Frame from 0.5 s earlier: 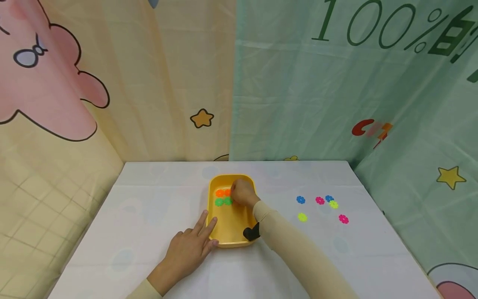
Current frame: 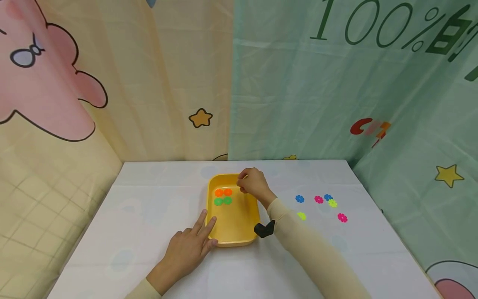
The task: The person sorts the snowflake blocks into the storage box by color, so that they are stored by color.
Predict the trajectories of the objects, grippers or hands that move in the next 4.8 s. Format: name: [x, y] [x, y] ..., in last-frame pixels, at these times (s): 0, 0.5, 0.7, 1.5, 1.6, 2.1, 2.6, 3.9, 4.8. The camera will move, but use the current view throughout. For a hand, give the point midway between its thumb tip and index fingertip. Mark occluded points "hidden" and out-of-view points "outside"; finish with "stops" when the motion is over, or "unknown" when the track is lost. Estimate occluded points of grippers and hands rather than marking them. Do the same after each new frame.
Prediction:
yellow snowflake block: [333, 203] [333, 203] [333, 203] [333, 203] [333, 203] [333, 203] hidden [320, 203] [293, 188]
right hand: [236, 182] [260, 180] [266, 181] [311, 187] [316, 189] [329, 197] [333, 203] [321, 201] [295, 185]

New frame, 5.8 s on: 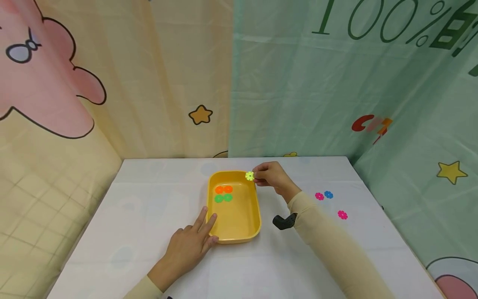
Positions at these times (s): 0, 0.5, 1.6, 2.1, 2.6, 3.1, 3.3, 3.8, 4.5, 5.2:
yellow snowflake block: [249, 176] [232, 184] [221, 207] stops
right hand: [251, 174] [233, 183] [220, 205] [220, 206] [220, 202] [234, 189] [248, 185] [271, 187] [298, 192] [308, 202]

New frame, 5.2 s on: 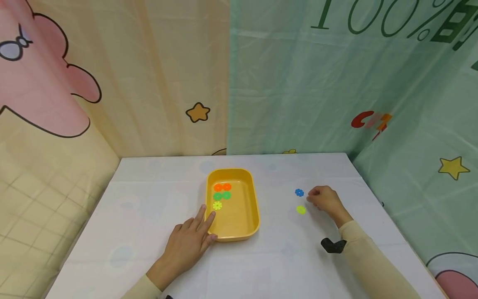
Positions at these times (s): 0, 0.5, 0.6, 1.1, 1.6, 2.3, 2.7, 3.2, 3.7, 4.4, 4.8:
yellow snowflake block: [301, 209] [301, 209] [301, 209] [301, 210] [300, 210] [296, 211] [290, 204] [278, 192] [263, 184] [240, 180] [234, 181]
right hand: [308, 199] [306, 205] [305, 206] [302, 209] [302, 213] [299, 213] [291, 203] [279, 191] [264, 181] [241, 178] [235, 179]

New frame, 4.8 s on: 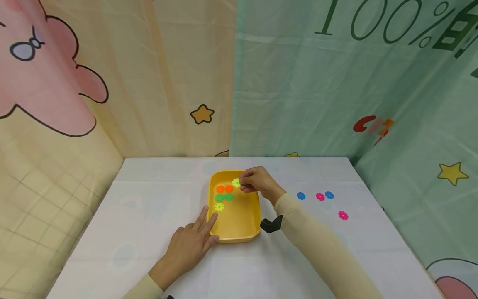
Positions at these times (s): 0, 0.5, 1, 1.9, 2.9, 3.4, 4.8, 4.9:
yellow snowflake block: [236, 183] [231, 187] [229, 189] [227, 202] stops
right hand: [237, 181] [232, 185] [229, 189] [229, 201] [229, 199] [231, 188] [287, 186] [291, 186]

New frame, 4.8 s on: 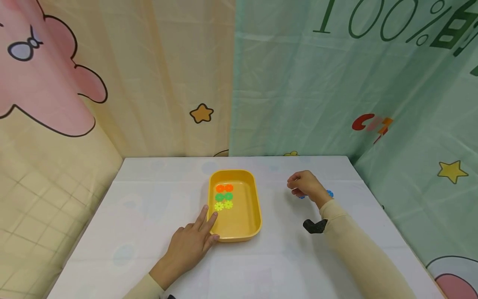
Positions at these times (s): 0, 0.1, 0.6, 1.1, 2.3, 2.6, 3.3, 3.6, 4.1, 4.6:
blue snowflake block: [302, 196] [302, 196] [302, 196] [302, 196] hidden hidden [296, 197] [288, 193] [273, 183] [257, 181]
right hand: [287, 185] [290, 185] [300, 188] [300, 190] [298, 196] [297, 196] [295, 195] [289, 190] [274, 180] [258, 178]

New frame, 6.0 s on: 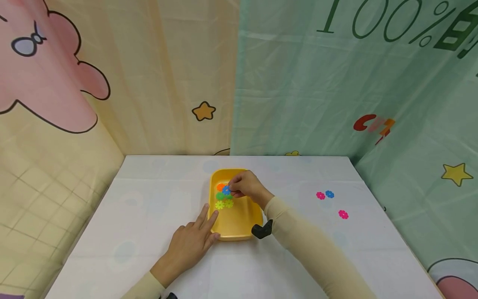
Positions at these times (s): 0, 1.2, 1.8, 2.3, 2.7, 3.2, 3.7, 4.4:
blue snowflake block: [227, 191] [220, 213] stops
right hand: [227, 188] [220, 210] [220, 212] [222, 205] [242, 190] [282, 177] [314, 181] [331, 186]

